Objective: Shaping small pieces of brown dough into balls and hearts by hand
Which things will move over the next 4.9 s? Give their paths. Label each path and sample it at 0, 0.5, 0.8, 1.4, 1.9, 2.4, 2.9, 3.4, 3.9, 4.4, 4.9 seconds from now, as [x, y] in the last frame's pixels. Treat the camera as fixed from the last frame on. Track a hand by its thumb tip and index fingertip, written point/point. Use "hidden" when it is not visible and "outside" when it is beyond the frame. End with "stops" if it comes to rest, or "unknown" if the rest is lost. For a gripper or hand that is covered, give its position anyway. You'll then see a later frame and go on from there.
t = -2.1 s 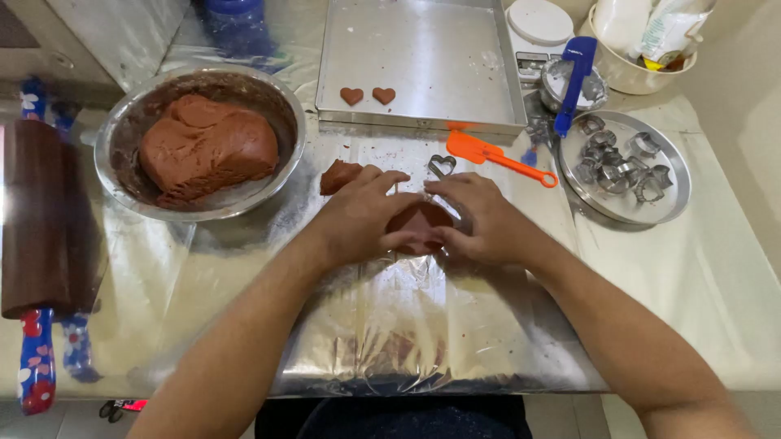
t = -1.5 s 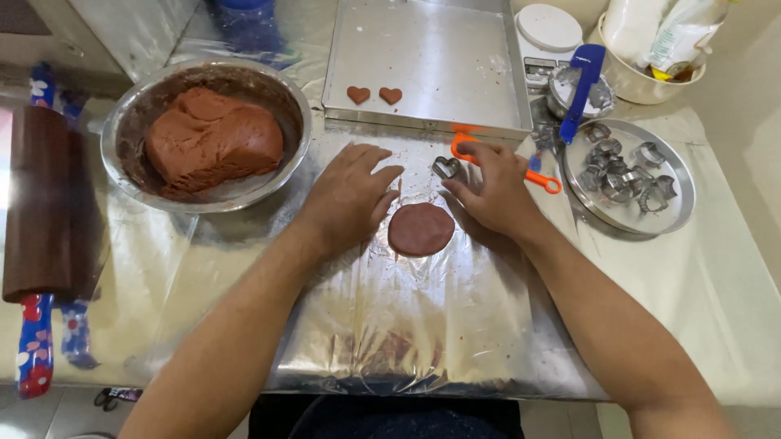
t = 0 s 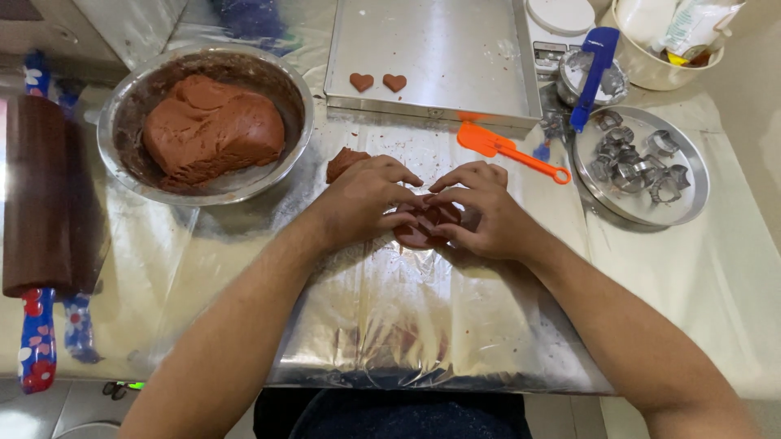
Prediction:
left hand: [415, 224]/[416, 209] [416, 223]/[424, 212] [418, 225]/[428, 214] [415, 223]/[420, 215] [394, 184]/[401, 177] [405, 199]/[412, 191] [411, 205]/[414, 200] stops

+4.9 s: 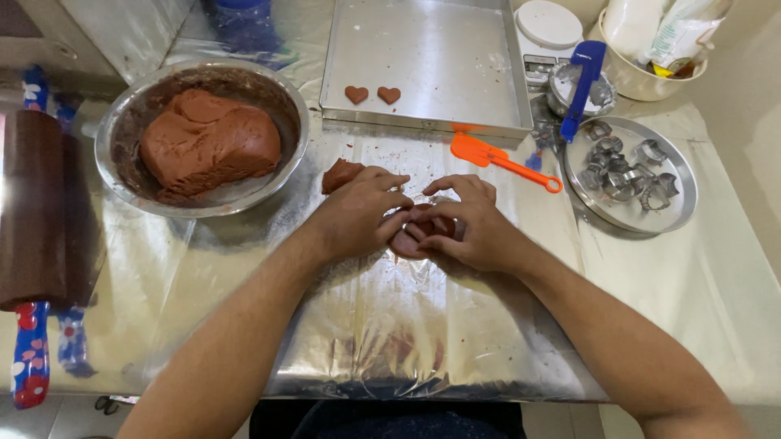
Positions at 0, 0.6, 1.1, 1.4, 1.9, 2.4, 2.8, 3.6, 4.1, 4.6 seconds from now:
metal heart-shaped cookie cutter: [419, 229] [440, 198] [467, 176] stops
piece of brown dough: [419, 232] [419, 232] [419, 232] [420, 233] [421, 233] [422, 233] [421, 247] [425, 250] [409, 198] [386, 176]
left hand: [406, 217]/[409, 207] [399, 200]/[407, 194] [408, 215]/[408, 209] [410, 216]/[410, 210] [413, 222]/[425, 198] [417, 219]/[430, 198] [410, 222]/[403, 214] [412, 256]/[402, 236] [394, 206]/[394, 179] [405, 215]/[409, 203]
right hand: [418, 246]/[419, 219] [437, 214]/[442, 194] [448, 215]/[440, 201] [452, 223]/[435, 210] [436, 222]/[434, 202] [439, 219]/[436, 205] [436, 233]/[436, 223] [440, 263]/[447, 242] [428, 205]/[437, 184] [457, 215]/[441, 199]

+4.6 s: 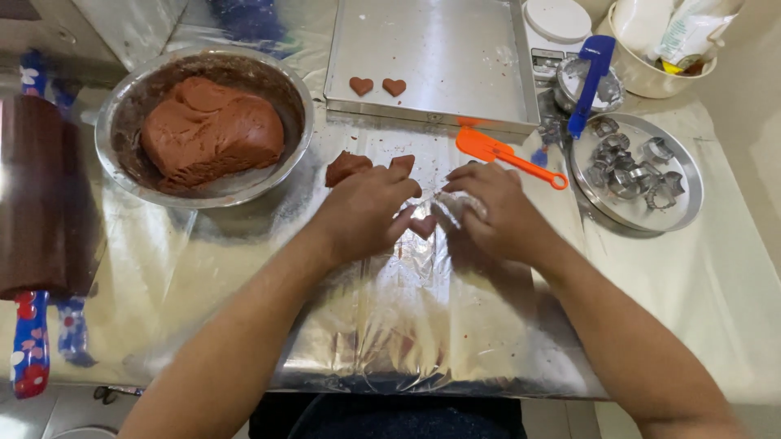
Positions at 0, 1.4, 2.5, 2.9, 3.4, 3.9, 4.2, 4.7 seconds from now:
orange spatula: [505, 155] [479, 198] [489, 217] [491, 217] [490, 220] [466, 234] [477, 206] [487, 200]
brown dough heart: [422, 226] [422, 226] [422, 226] [423, 227] [422, 228] [412, 238] [422, 202] [431, 193]
left hand: [411, 209]/[415, 198] [413, 238]/[386, 225] [415, 236]/[389, 222] [425, 252]/[422, 217] [427, 241]/[422, 225] [404, 196]/[411, 199] [389, 156]/[424, 185] [399, 167]/[429, 184]
right hand: [463, 211]/[446, 194] [489, 203]/[486, 181] [501, 220]/[498, 208] [502, 218]/[499, 205] [498, 223]/[496, 209] [467, 243]/[463, 227] [480, 215]/[477, 192] [491, 209]/[496, 187]

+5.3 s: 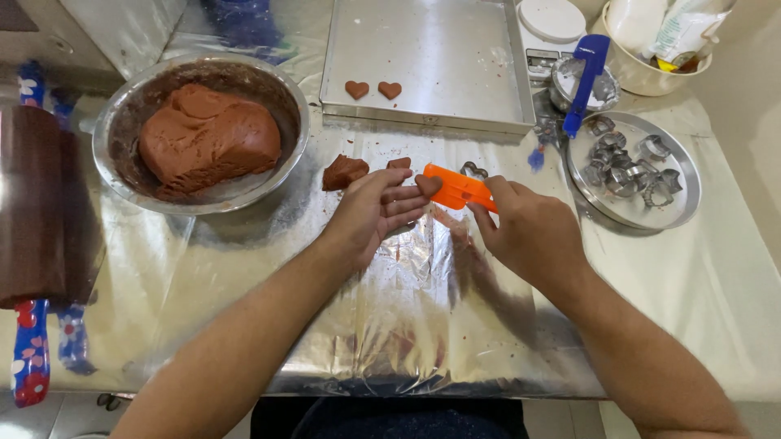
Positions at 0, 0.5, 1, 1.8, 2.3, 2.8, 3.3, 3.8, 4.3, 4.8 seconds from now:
orange spatula: [482, 198] [466, 198] [457, 223] [434, 212] stops
piece of brown dough: [398, 165] [398, 165] [398, 165] [398, 165] [398, 165] [398, 165] [386, 177] stops
brown dough heart: [428, 185] [417, 188] [430, 196] [433, 92] [415, 89] stops
left hand: [402, 174]/[414, 173] [418, 191]/[397, 174] [432, 202]/[420, 179] [363, 169]/[367, 156] [374, 173]/[357, 183] [369, 177]/[362, 179] [382, 201]/[367, 191] [374, 191]/[364, 185] [378, 184]/[366, 185] [380, 185]/[374, 159]
right hand: [476, 207]/[488, 187] [463, 210]/[478, 187] [447, 203]/[435, 184] [426, 83]/[427, 82] [410, 77]/[410, 80] [412, 73]/[409, 80] [419, 74]/[411, 79] [435, 77]/[414, 78] [436, 81]/[414, 74] [395, 187]/[390, 161]

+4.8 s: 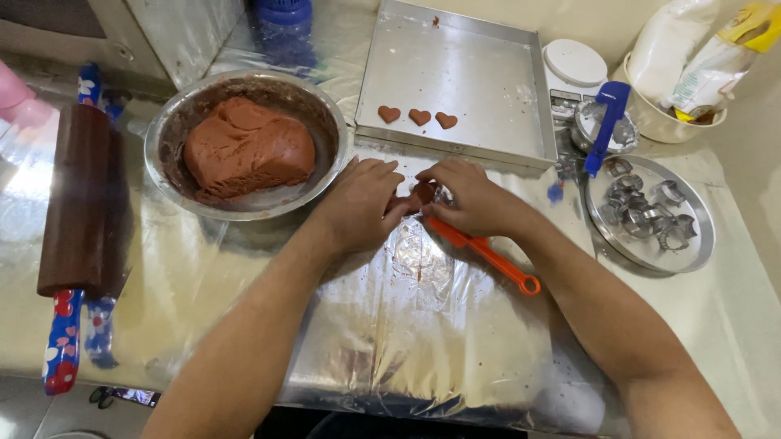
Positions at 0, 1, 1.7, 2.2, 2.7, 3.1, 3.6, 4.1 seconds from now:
orange spatula: [481, 248] [481, 248] [481, 248] [481, 248] [481, 248] [481, 248] [486, 239] [446, 218]
piece of brown dough: [416, 198] [456, 193] [414, 189] [446, 200] [458, 209] [441, 200] [386, 186] [380, 188]
left hand: [408, 207]/[402, 181] [462, 222]/[464, 216] [408, 156]/[427, 175] [460, 213]/[469, 199] [462, 222]/[461, 196] [454, 196]/[457, 193] [406, 177]/[387, 187] [374, 202]/[366, 192]
right hand: [422, 210]/[419, 185] [470, 183]/[465, 160] [429, 213]/[417, 171] [451, 202]/[439, 176] [465, 220]/[467, 198] [472, 203]/[459, 189] [457, 240]/[464, 218] [432, 202]/[426, 187]

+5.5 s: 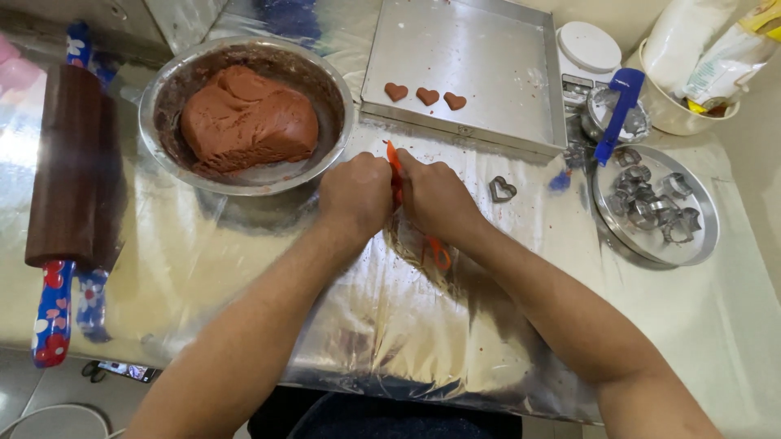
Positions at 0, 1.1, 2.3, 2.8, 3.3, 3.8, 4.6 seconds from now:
orange spatula: [411, 205] [472, 171] stops
piece of brown dough: [390, 185] [391, 174] [422, 185] [474, 221] [467, 217] [448, 203] [469, 217]
left hand: [380, 190]/[373, 187] [386, 135]/[418, 145] [434, 178]/[428, 129] [478, 227]/[497, 183] [478, 225]/[489, 197] [466, 195]/[461, 200] [470, 241]/[484, 188]
right hand: [402, 180]/[394, 164] [409, 192]/[406, 179] [449, 181]/[433, 181] [456, 236]/[447, 230] [452, 223]/[444, 209] [460, 238]/[460, 190] [468, 220]/[471, 208]

